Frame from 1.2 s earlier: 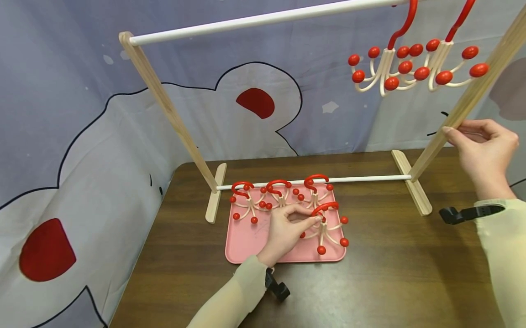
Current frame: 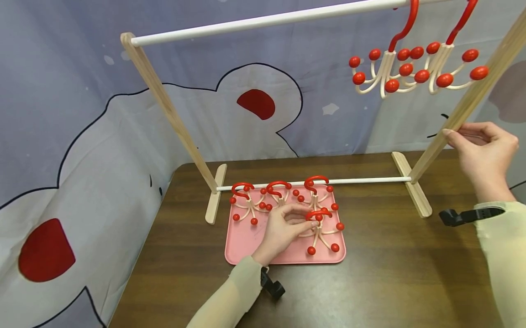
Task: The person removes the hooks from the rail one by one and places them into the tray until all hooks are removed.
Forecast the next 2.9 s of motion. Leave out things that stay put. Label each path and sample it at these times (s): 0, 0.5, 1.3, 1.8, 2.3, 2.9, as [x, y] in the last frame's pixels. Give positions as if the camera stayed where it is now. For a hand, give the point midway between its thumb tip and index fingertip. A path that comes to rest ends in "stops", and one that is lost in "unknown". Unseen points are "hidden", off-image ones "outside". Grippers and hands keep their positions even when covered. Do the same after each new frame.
left hand: [310, 215] [303, 191] [318, 150] [328, 114] [352, 71] [378, 37]

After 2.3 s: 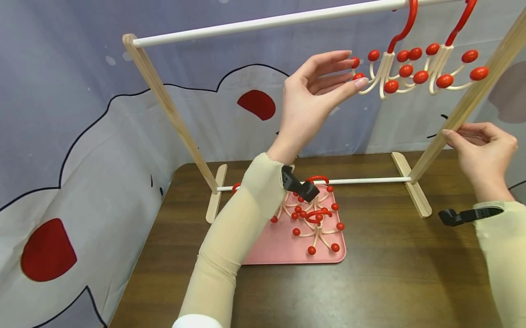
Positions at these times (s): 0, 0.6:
left hand: [351, 72] [377, 38]

